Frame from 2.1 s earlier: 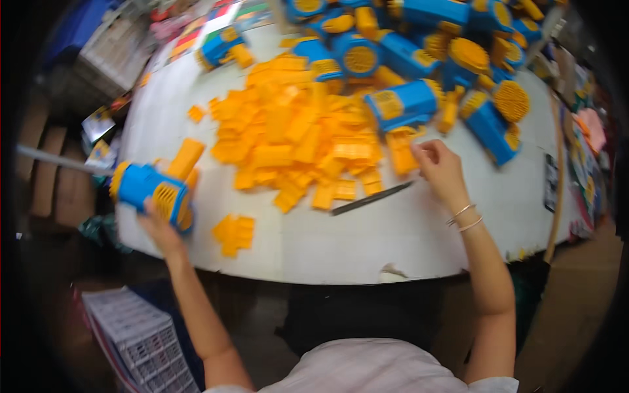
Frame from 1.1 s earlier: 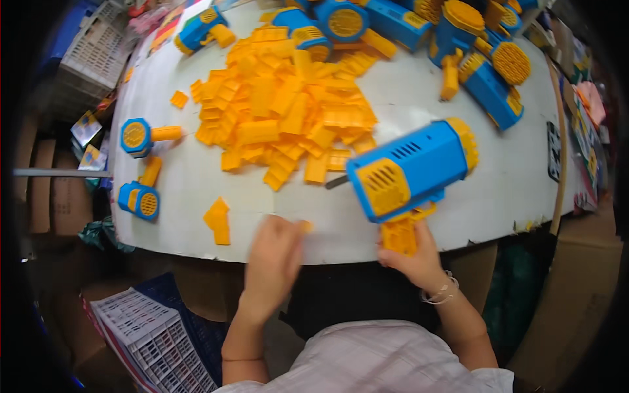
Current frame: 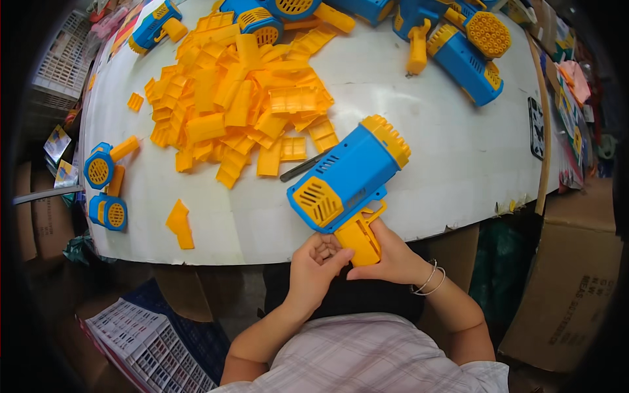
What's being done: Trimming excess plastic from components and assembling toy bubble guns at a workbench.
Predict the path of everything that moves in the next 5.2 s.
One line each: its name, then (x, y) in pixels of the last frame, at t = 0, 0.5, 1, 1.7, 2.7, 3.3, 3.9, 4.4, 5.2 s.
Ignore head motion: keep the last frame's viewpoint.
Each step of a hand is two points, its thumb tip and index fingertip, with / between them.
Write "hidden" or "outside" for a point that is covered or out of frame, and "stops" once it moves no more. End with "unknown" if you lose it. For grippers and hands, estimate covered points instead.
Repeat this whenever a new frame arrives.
blue and yellow bubble gun: (349, 177) (344, 211) (347, 209) (110, 217) (103, 180) stops
blue and yellow bubble gun: (153, 28) (153, 28) (153, 28) (153, 28) (153, 28) (169, 21) (420, 69) (383, 49) (385, 134)
black craft knife: (301, 169) (301, 169) (301, 169) (321, 157) (328, 193) stops
pile of yellow plastic covers: (236, 98) (236, 98) (236, 98) (236, 98) (241, 100) (259, 111) (256, 98) (255, 73) (265, 80)
yellow plastic cover: (358, 243) (405, 218) (250, 209) (141, 196) (127, 159) stops
yellow plastic cover: (178, 216) (178, 216) (178, 216) (178, 216) (178, 216) (178, 216) (178, 216) (178, 216) (285, 209)
left hand: (349, 249)/(340, 240) (342, 287)/(322, 283) (361, 236)/(297, 191) (109, 229)/(100, 229) (197, 89)/(185, 78) (175, 84)/(158, 83) (245, 158)/(202, 126) (244, 125)/(205, 98) (278, 208)/(280, 190)
right hand: (344, 277)/(350, 212) (425, 222)/(418, 197) (395, 195)/(402, 206) (292, 197)/(278, 179) (201, 80)/(193, 58) (186, 20)/(190, 8) (381, 149)/(384, 136) (354, 121)/(353, 107) (359, 207)/(349, 195)

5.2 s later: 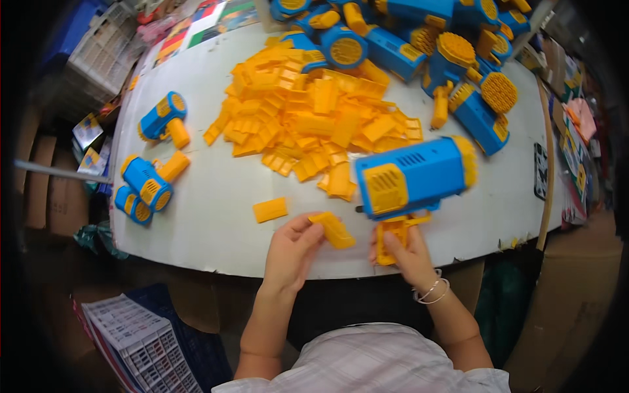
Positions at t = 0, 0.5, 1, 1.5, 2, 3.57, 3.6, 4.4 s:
blue and yellow bubble gun: (413, 178) (363, 190) (338, 247) (353, 264) (176, 218) (166, 204) stops
blue and yellow bubble gun: (448, 63) (448, 63) (448, 63) (448, 63) (448, 63) (362, 199) (357, 201) (367, 225)
yellow plastic cover: (332, 229) (365, 251) (387, 251) (267, 213) (202, 188) (194, 173) stops
yellow plastic cover: (270, 209) (270, 209) (270, 209) (270, 209) (270, 209) (361, 262) (361, 263) hidden
left hand: (322, 230)/(323, 215) (353, 254)/(341, 232) (329, 247)/(328, 230) (349, 268)/(330, 250) (166, 222)/(159, 221) (350, 263)/(342, 257) (352, 264)/(343, 259) (365, 239)/(335, 213)
right hand: (387, 234)/(378, 225) (350, 284)/(356, 226) (390, 274)/(391, 245) (391, 242)/(399, 248) (427, 125)/(440, 113) (349, 285)/(359, 234) (350, 286)/(357, 236) (411, 216)/(414, 229)

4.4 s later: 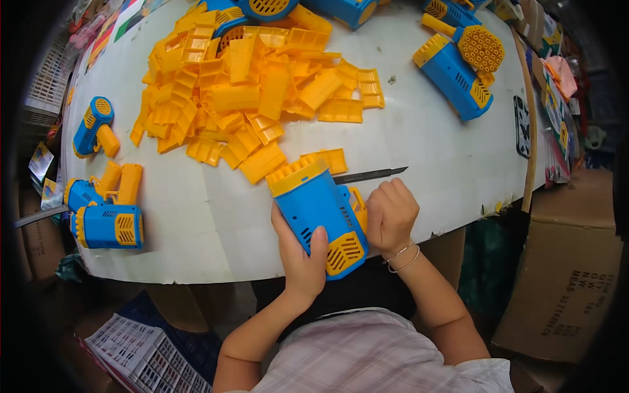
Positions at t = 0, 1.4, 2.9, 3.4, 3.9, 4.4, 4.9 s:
blue and yellow bubble gun: (316, 216) (259, 247) (80, 155) stops
blue and yellow bubble gun: (479, 45) (479, 45) (471, 26) (397, 170) (344, 176) (340, 165) (315, 235)
yellow plastic cover: hidden (329, 238) (109, 155) stops
yellow plastic cover: (330, 161) (330, 161) (330, 161) (307, 188) (300, 238) (320, 235) (385, 249)
left hand: (320, 228)/(281, 199) (249, 285)/(202, 234) (287, 180)/(290, 163) (296, 188)/(301, 182) (292, 233)/(292, 228) (309, 232)/(304, 230) (320, 267)/(289, 210)
right hand: (373, 194)/(378, 208) (345, 228)/(352, 210) (465, 71)/(466, 31) (432, 191)/(437, 202) (405, 181)/(383, 184) (324, 244)/(331, 223) (386, 258)/(374, 227)

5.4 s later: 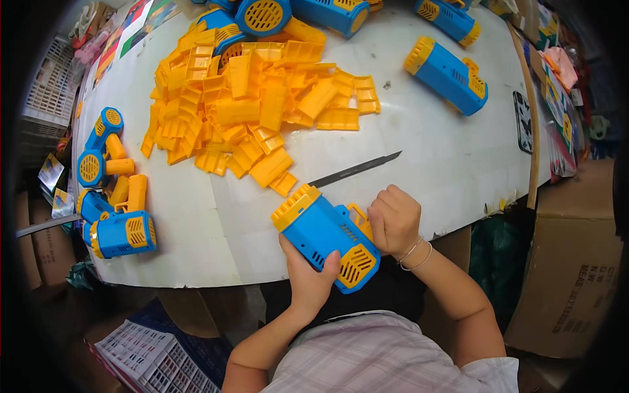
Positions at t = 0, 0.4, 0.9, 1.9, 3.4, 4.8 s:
blue and yellow bubble gun: (326, 239) (322, 242) (91, 207) (115, 219) stops
blue and yellow bubble gun: (447, 76) (447, 76) (421, 96) (395, 125) (343, 208) (339, 178)
yellow plastic cover: (381, 234) (379, 222) (112, 183) hidden hidden hidden
yellow plastic cover: hidden hidden hidden (348, 205) hidden (346, 250)
left hand: (331, 252)/(290, 220) (333, 261)/(283, 227) (85, 222)/(64, 247) (348, 213)/(345, 195) (357, 243)/(332, 224) (362, 254)/(349, 229)
right hand: (364, 210)/(380, 219) (405, 176)/(389, 193) (454, 103)/(463, 82) (357, 196)/(365, 178) (389, 194)/(396, 199) (342, 279)/(347, 222)

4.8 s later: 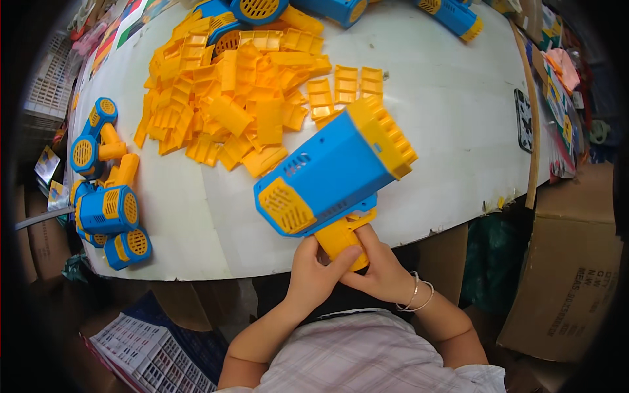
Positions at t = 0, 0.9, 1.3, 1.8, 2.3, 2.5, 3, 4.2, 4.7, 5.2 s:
blue and yellow bubble gun: (334, 169) (349, 186) (461, 135) stops
black craft knife: (338, 166) (338, 166) (338, 166) (342, 169) (349, 168) (353, 171) (252, 274) (269, 250) (274, 251) (275, 220)
yellow plastic cover: (340, 244) (331, 280) (289, 246) (275, 255) (271, 253) (271, 256) (265, 266) (249, 256) (248, 260) (247, 255)
left hand: (356, 248)/(343, 222) (352, 281)/(351, 255) (298, 254)/(289, 221) (292, 278)/(285, 233) (270, 249)/(272, 239) (271, 252)/(279, 239) (261, 264)/(278, 274) (244, 256)/(260, 267) (245, 258)/(258, 266) (243, 249)/(255, 268)
right hand: (335, 274)/(342, 214) (378, 283)/(349, 246) (463, 181)/(472, 166) (360, 174)/(362, 165) (362, 156)/(385, 157) (388, 177)/(393, 164) (313, 273)/(296, 264) (303, 262)/(316, 254) (297, 264)/(313, 254) (300, 243)/(318, 237)

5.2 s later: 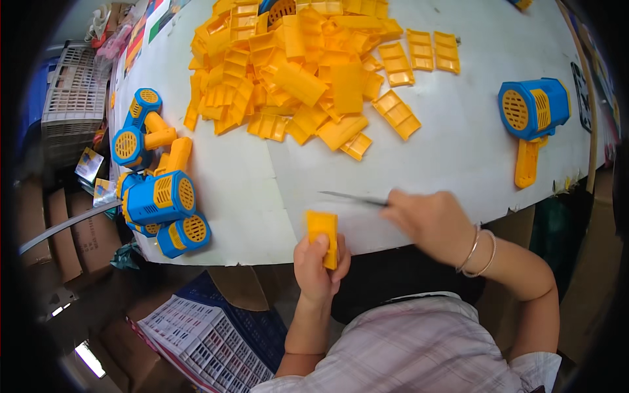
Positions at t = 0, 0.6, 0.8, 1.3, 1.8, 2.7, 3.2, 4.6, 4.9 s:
black craft knife: (366, 200) (354, 239) (360, 239) (356, 236) (369, 219) (371, 206) (403, 145) (347, 231) (357, 196)
yellow plastic cover: (322, 238) (324, 239) (324, 238) (327, 236) (329, 239) (339, 250) (336, 233) (345, 229) (343, 234)
left hand: (318, 232)/(331, 252) (320, 234)/(329, 259) (320, 234)/(327, 257) (323, 234)/(332, 252) (322, 234)/(337, 252) (332, 248)/(352, 256) (338, 233)/(343, 234) (347, 233)/(348, 228) (345, 239)/(352, 240)
right hand: (382, 224)/(401, 216) (373, 252)/(396, 242) (378, 252)/(401, 244) (378, 246)/(398, 239) (385, 231)/(403, 223) (388, 224)/(387, 211) (382, 192)/(388, 190) (373, 231)/(389, 230) (379, 209)/(394, 207)

